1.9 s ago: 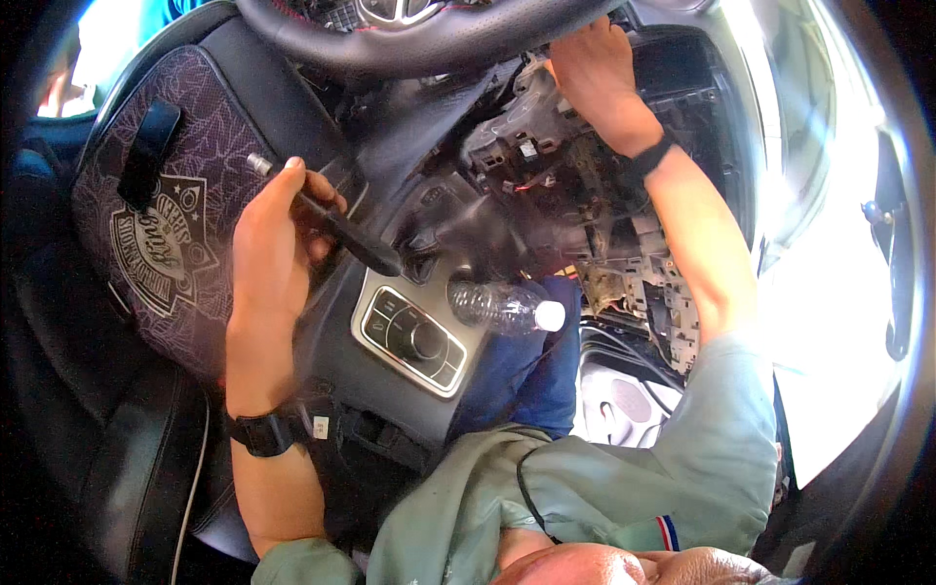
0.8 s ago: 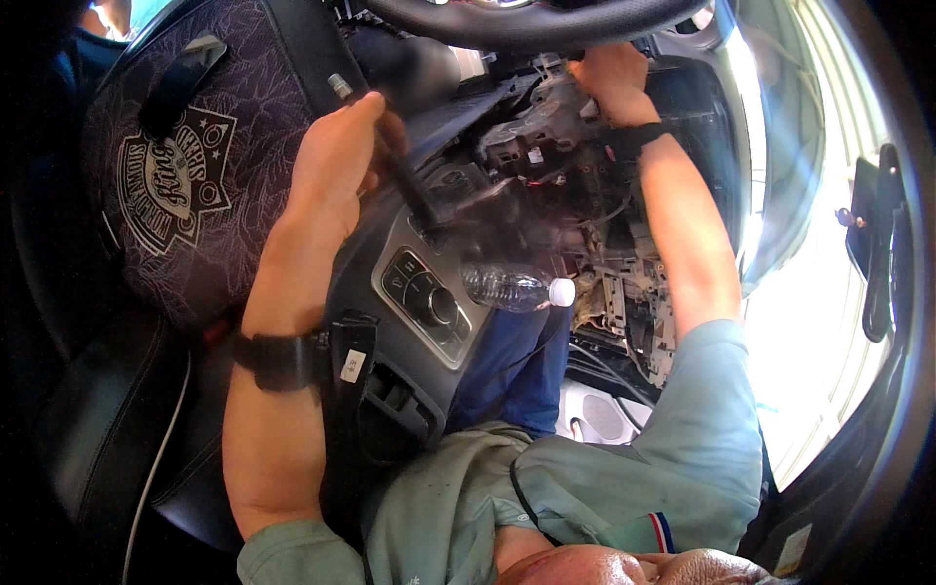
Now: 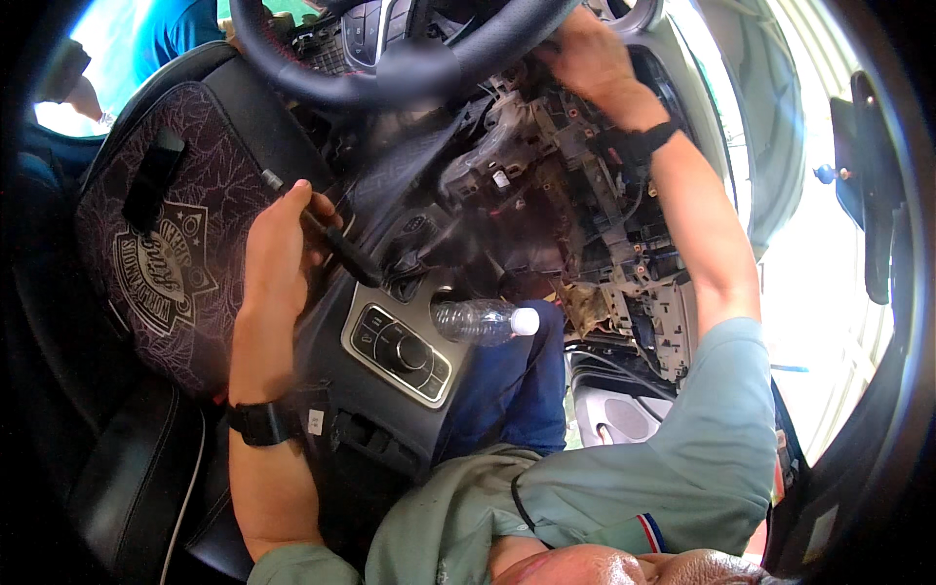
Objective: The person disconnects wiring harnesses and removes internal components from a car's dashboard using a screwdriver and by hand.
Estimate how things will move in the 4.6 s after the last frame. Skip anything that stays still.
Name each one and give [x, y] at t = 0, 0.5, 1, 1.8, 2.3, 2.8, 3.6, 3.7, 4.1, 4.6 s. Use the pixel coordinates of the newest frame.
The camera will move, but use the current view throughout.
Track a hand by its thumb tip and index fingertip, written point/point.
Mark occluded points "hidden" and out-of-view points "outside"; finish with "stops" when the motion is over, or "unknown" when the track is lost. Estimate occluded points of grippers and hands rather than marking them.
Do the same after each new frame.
black-handled socket screwdriver: [328, 234] [328, 238] [320, 238] [332, 221] [331, 229] [331, 232] [331, 246] [334, 246] [339, 226] [475, 95]
left hand: [304, 183]/[325, 206] [302, 186]/[326, 213] [298, 189]/[322, 210] [310, 189]/[331, 201] [311, 192]/[328, 206] [313, 195]/[329, 212] [316, 207]/[327, 226] [320, 207]/[331, 225] [341, 225]/[350, 220] [335, 224]/[343, 225]
right hand: [538, 36]/[540, 9] outside outside [379, 139]/[400, 117] [508, 106]/[506, 75] [514, 106]/[506, 83] [482, 97]/[479, 80] [467, 95]/[464, 77] [347, 250]/[362, 232] [486, 76]/[455, 83]

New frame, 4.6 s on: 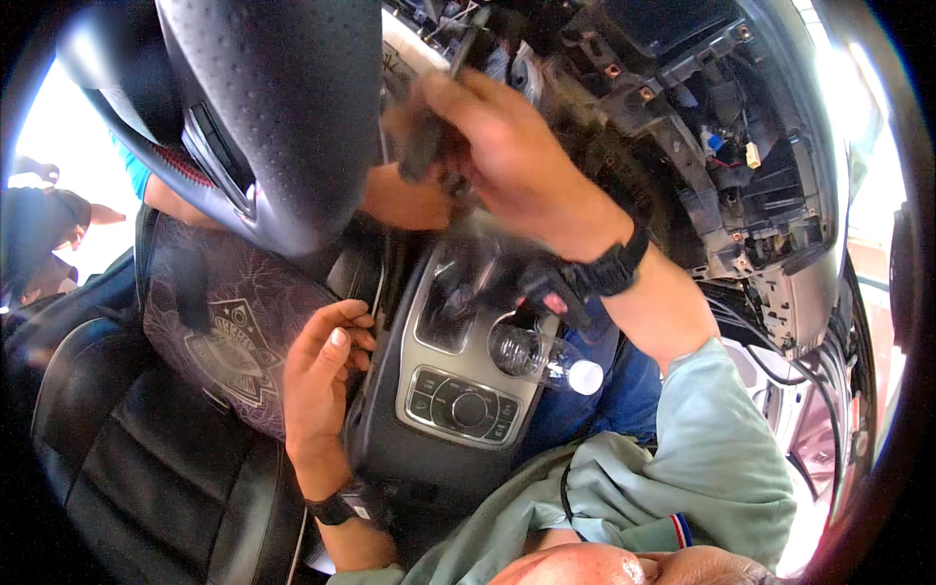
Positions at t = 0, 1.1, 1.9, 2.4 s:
black-handled socket screwdriver: [436, 110] [425, 40] [385, 25] hidden
left hand: [342, 327]/[360, 308] [344, 336]/[359, 315] [335, 333]/[343, 308] [450, 35]/outside
right hand: [435, 77]/[401, 103] [452, 8]/[420, 9] outside/[389, 1] outside

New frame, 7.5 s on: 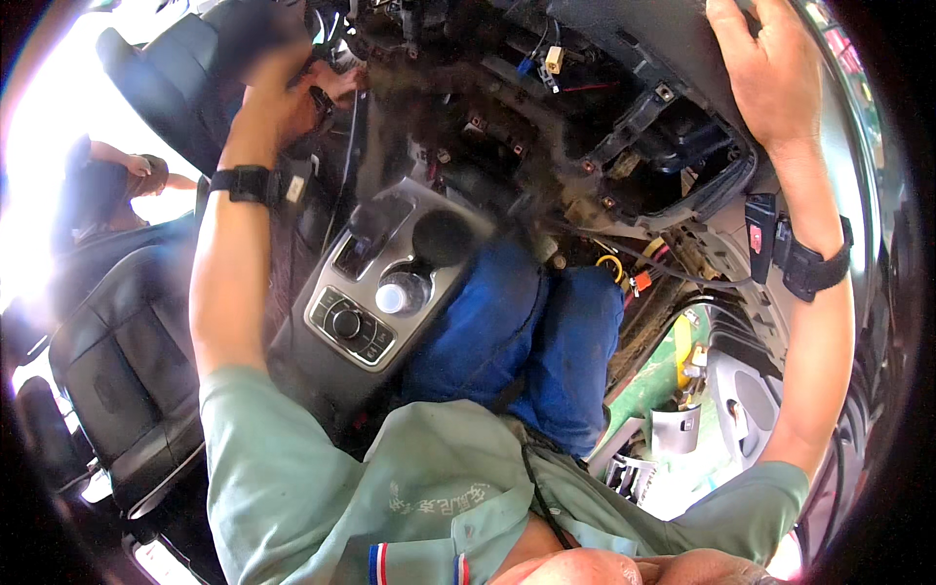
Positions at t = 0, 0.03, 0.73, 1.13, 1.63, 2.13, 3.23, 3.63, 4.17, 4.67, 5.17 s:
black-handled socket screwdriver: [746, 18] [745, 17] [744, 16] [744, 14] [738, 7] [745, 12] [729, 3] [730, 4] [738, 10] stops
left hand: [311, 53]/[307, 53] [310, 52]/[308, 55] [311, 58]/[313, 70] [310, 62]/[295, 53] [304, 58]/[300, 63] [302, 64]/[310, 70] [308, 70]/[311, 80] [308, 63]/[308, 80] [300, 56]/[313, 67] [303, 52]/[288, 54] [305, 47]/[302, 57]

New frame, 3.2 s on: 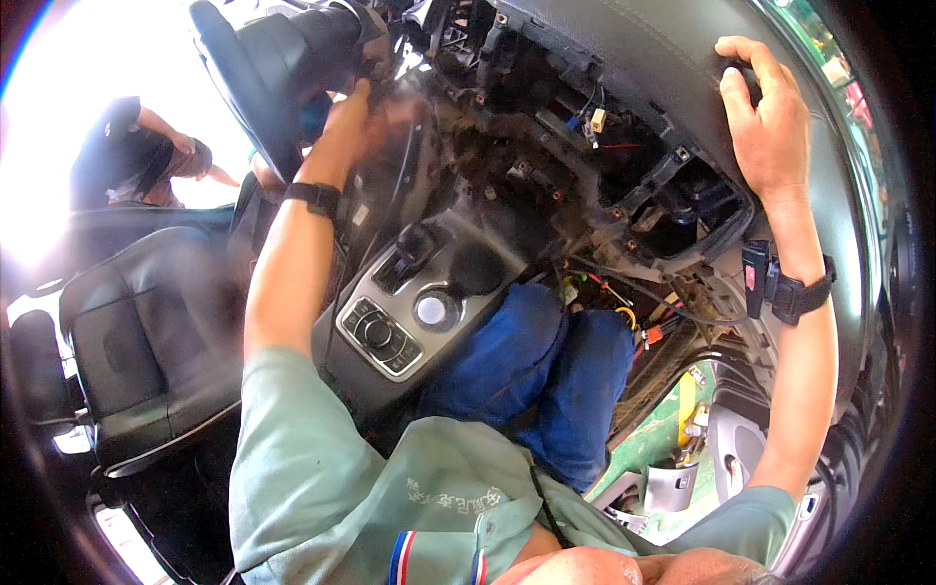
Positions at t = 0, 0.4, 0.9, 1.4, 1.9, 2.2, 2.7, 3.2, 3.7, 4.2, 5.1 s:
left hand: [386, 91]/[386, 101] [387, 84]/[384, 100] [383, 76]/[392, 89] [386, 73]/[372, 72] [391, 69]/[386, 77] [402, 75]/[382, 75] [388, 76]/[379, 66] [371, 81]/[369, 91] [395, 68]/[389, 84] [410, 70]/[400, 88] [415, 84]/[415, 74]

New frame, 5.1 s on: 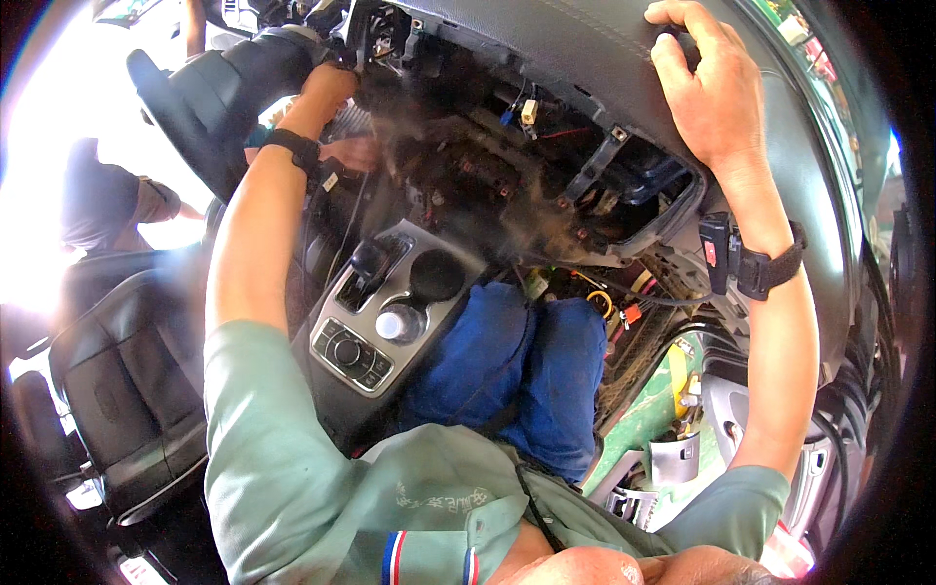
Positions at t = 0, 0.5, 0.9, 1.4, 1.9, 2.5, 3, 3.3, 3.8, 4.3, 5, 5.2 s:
black-handled socket screwdriver: [682, 44] [691, 50] [689, 49] hidden hidden hidden hidden hidden hidden [315, 299] [524, 416] [505, 412]
left hand: [345, 102]/[344, 92] [343, 93]/[343, 87] [345, 79]/[350, 78] [337, 90]/[338, 88] [338, 82]/[341, 75] [344, 87]/[349, 83] [350, 80]/[354, 77] [349, 88]/[348, 84] [332, 86]/[332, 88] [400, 274]/[388, 252] [558, 407]/[557, 386] [539, 399]/[535, 383]
right hand: [678, 38]/[674, 20] [684, 44]/[680, 27] [685, 37]/[680, 22] [683, 38]/[681, 26] [681, 39]/[678, 24] [685, 40]/[682, 25] [687, 40]/[682, 27] [685, 39]/[680, 26] [684, 37]/[679, 26] [698, 114]/[682, 86] [635, 335]/[621, 332] [647, 317]/[641, 313]

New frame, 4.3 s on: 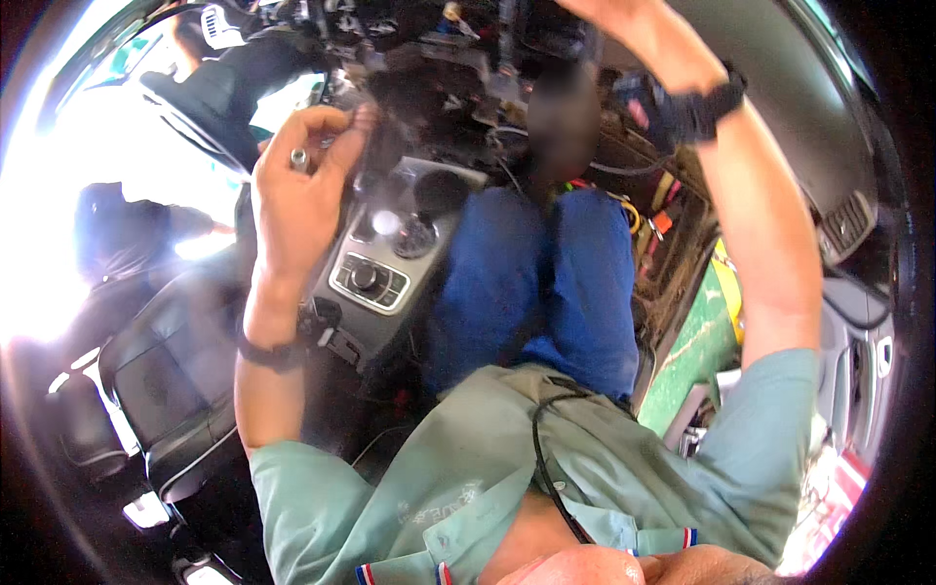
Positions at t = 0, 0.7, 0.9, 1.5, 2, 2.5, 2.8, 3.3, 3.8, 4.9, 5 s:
black-handled socket screwdriver: [300, 161] [531, 283] [508, 279] [552, 226] outside outside outside hidden hidden hidden hidden
yellow-handled cutting pliers: hidden hidden [669, 223] [596, 266] [365, 106] [362, 53] [339, 57] [361, 70] [384, 63] [369, 58] [370, 58]
left hand: [367, 129]/[357, 117] [569, 273]/[566, 253] [543, 260]/[542, 253] [575, 197]/[611, 203] [353, 98]/[362, 100] [367, 50]/[358, 46] [344, 67]/[365, 70] [367, 68]/[358, 67] [378, 69]/[381, 67] [370, 55]/[370, 50] [373, 57]/[370, 51]
right hand: outside [655, 215]/[642, 216] [674, 211]/[668, 210] [584, 290]/[585, 259] outside outside outside outside outside outside outside

